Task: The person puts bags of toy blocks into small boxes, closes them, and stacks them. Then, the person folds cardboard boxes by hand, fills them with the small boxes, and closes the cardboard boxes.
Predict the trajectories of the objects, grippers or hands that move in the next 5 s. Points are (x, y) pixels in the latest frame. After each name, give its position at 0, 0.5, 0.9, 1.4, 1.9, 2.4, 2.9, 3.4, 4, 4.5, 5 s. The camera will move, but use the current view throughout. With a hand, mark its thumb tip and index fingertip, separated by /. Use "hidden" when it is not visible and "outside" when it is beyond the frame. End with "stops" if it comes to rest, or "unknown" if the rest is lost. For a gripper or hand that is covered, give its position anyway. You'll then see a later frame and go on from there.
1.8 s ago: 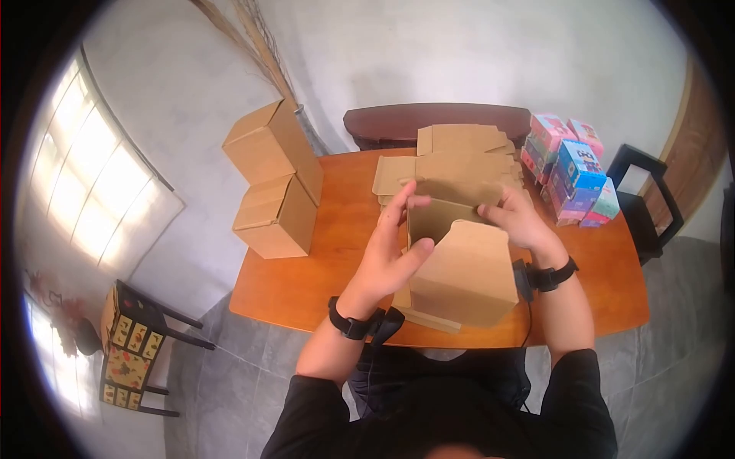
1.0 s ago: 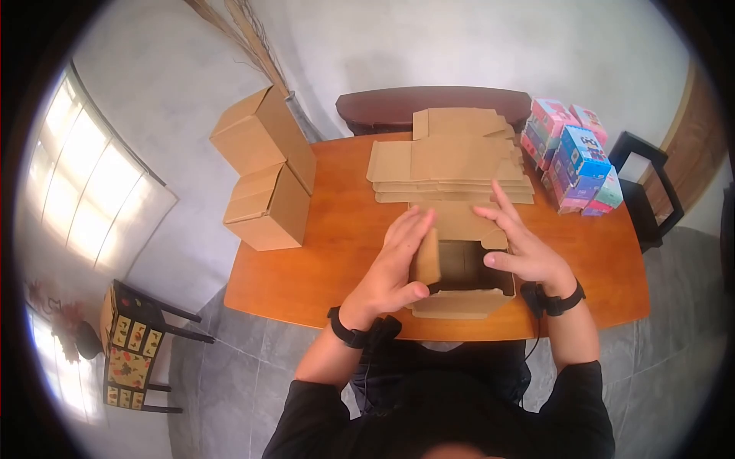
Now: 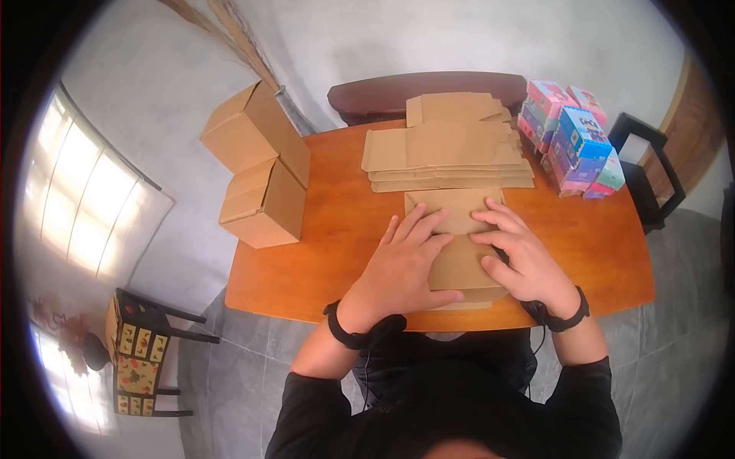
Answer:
brown cardboard box: (457, 247) (459, 247) (456, 247) (453, 248) (462, 240) (460, 206) (455, 208) (455, 199) (455, 227) (455, 220) (463, 232)
left hand: (455, 295)/(448, 237) (442, 272)/(414, 207) (432, 262)/(397, 206) (428, 262)/(396, 210) (399, 257)/(402, 211) (418, 259)/(394, 192) (377, 242)/(388, 198) (398, 216)/(395, 196) (425, 251)/(429, 231) (394, 231)/(384, 190) (418, 214)/(418, 179)
right hand: (489, 263)/(479, 238) (497, 248)/(503, 201) (498, 262)/(498, 246) (491, 272)/(503, 253) (538, 230)/(508, 208) (540, 197)/(515, 180) (518, 250)/(522, 196) (520, 216)/(519, 200) (508, 229)/(540, 172) (515, 210)/(527, 176) (504, 211)/(508, 181)

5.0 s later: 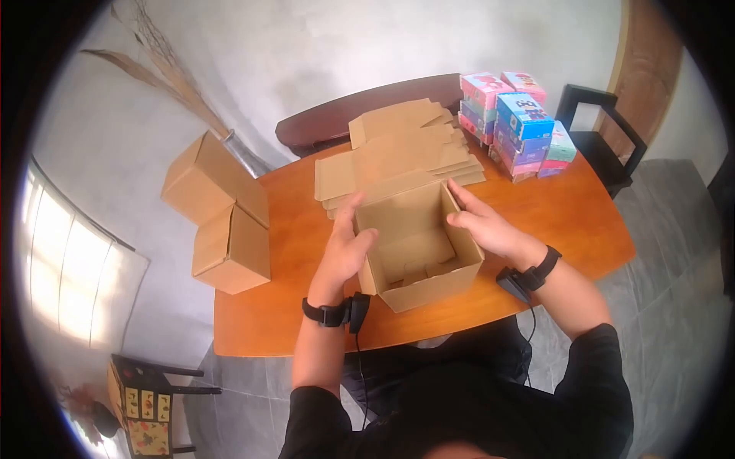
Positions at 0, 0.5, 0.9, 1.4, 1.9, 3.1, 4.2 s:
brown cardboard box: (417, 241) (423, 240) (422, 240) (422, 242) (421, 241) (420, 253) (431, 230)
stack of blue and purple toy boxes: (524, 127) (521, 126) (517, 125) (518, 126) (516, 128) (390, 202) (399, 227)
right hand: (452, 212)/(453, 181) (549, 117)/(518, 122) (539, 109)/(513, 119) (538, 110)/(524, 124) (532, 115)/(523, 127) (419, 201)/(446, 152) (440, 260)/(432, 192)

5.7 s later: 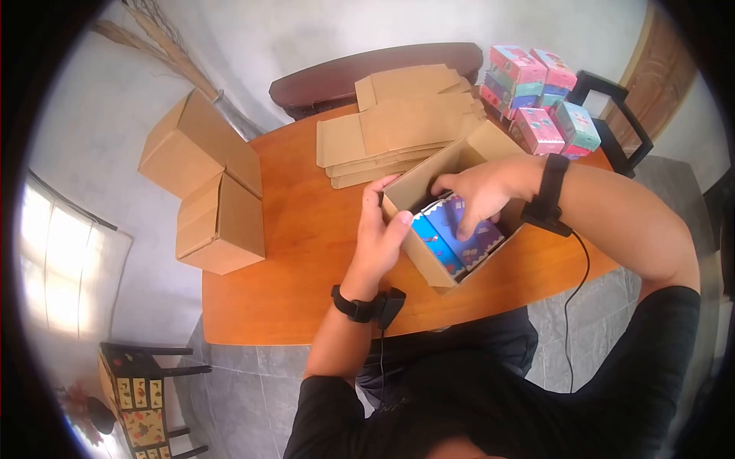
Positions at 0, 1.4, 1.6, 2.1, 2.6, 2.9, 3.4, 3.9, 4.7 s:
brown cardboard box: (454, 218) (455, 214) (448, 227) (448, 221) (426, 218) (425, 228) (434, 227) (436, 217) (443, 229)
mint green toy box: (575, 125) (573, 105) (494, 159) (439, 239) stops
left hand: (409, 212)/(395, 178) (392, 208)/(394, 177) (393, 208)/(393, 178) (368, 207)/(367, 169) (314, 211)/(327, 176) (344, 217)/(322, 170) (369, 229)/(358, 167) (406, 223)/(353, 164) (397, 225)/(383, 174)
right hand: (468, 243)/(447, 193) (574, 122)/(589, 100) (516, 199)/(514, 128) (542, 186)/(530, 138) (503, 272)/(494, 198) (494, 262)/(482, 218) (500, 141)/(483, 131) (475, 108)/(461, 97) (482, 234)/(503, 153)

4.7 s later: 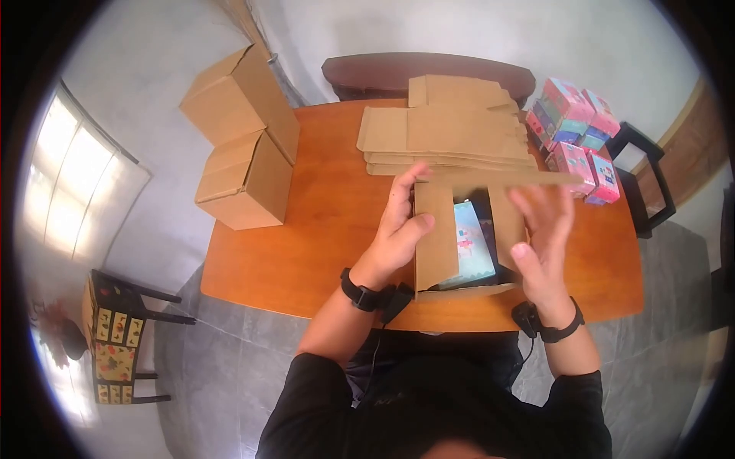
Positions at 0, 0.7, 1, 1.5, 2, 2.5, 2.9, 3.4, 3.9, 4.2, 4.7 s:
brown cardboard box: (469, 235) (473, 236) (472, 235) (317, 184) (205, 155) (209, 149) stops
brown cardboard box: (454, 124) (454, 124) (454, 124) (454, 124) (454, 124) (454, 124) (454, 124) (461, 122) (458, 149) (480, 209) (510, 205)
left hand: (429, 220)/(427, 168) (453, 311)/(458, 267) (451, 292)/(438, 249) (317, 271)/(284, 232) (170, 193)/(181, 177) (180, 198)/(156, 209) (408, 136)/(383, 122) (428, 149)/(410, 140) (456, 196)/(457, 178) (454, 276)/(461, 267) (426, 305)/(428, 290)
right hand: (508, 246)/(543, 177) (504, 285)/(505, 255) (499, 294)/(504, 247) (378, 262)/(379, 168) (224, 186)/(236, 131) (330, 161)/(349, 127) (535, 177)/(524, 171) (523, 179)/(518, 174) (536, 168)/(512, 165) (531, 173)/(498, 166) (576, 170)/(537, 147)

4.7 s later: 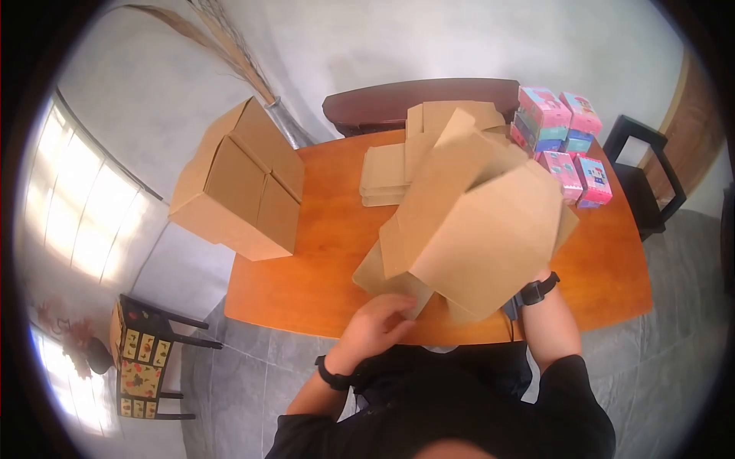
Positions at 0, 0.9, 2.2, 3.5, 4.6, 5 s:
brown cardboard box: (477, 224) (453, 261) (456, 277) (452, 283) (454, 281) (440, 219)
left hand: (406, 319)/(408, 306) (379, 241)/(405, 207) (416, 326)/(403, 226) (428, 315)/(435, 265) (415, 296)/(404, 250) (318, 279)/(357, 221)
right hand: (534, 181)/(496, 166) (493, 218)/(491, 203) (504, 240)/(482, 241) (472, 309)/(475, 271) (493, 284)/(499, 243) (566, 261)/(525, 196)

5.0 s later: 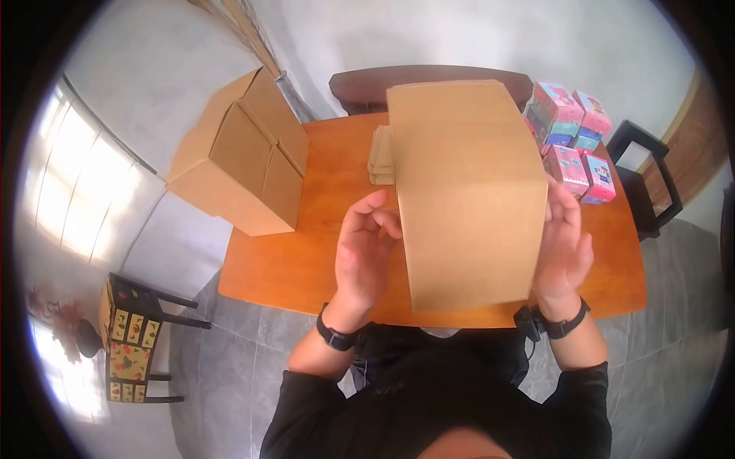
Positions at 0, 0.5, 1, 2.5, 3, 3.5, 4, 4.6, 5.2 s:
brown cardboard box: (469, 197) (465, 198) (462, 207) (466, 218) (465, 217) (459, 220) stops
pink toy box: (567, 169) (567, 169) (567, 169) (567, 169) (567, 169) (563, 168) (555, 176) (547, 179) (558, 139)
left hand: (347, 251)/(383, 193) (427, 266)/(410, 207) (384, 253)/(367, 210) (449, 268)/(435, 193) (394, 244)/(397, 200) (370, 189)/(397, 188) (383, 188)/(397, 184) (382, 191)/(398, 195) (389, 191)/(404, 198)
right hand: (588, 246)/(552, 183) (546, 227)/(517, 185) (529, 205)/(510, 199) (503, 251)/(514, 219) (568, 186)/(561, 183) (567, 162)/(578, 161) (553, 175)/(563, 174) (545, 178)/(563, 167) (562, 135)/(570, 86)

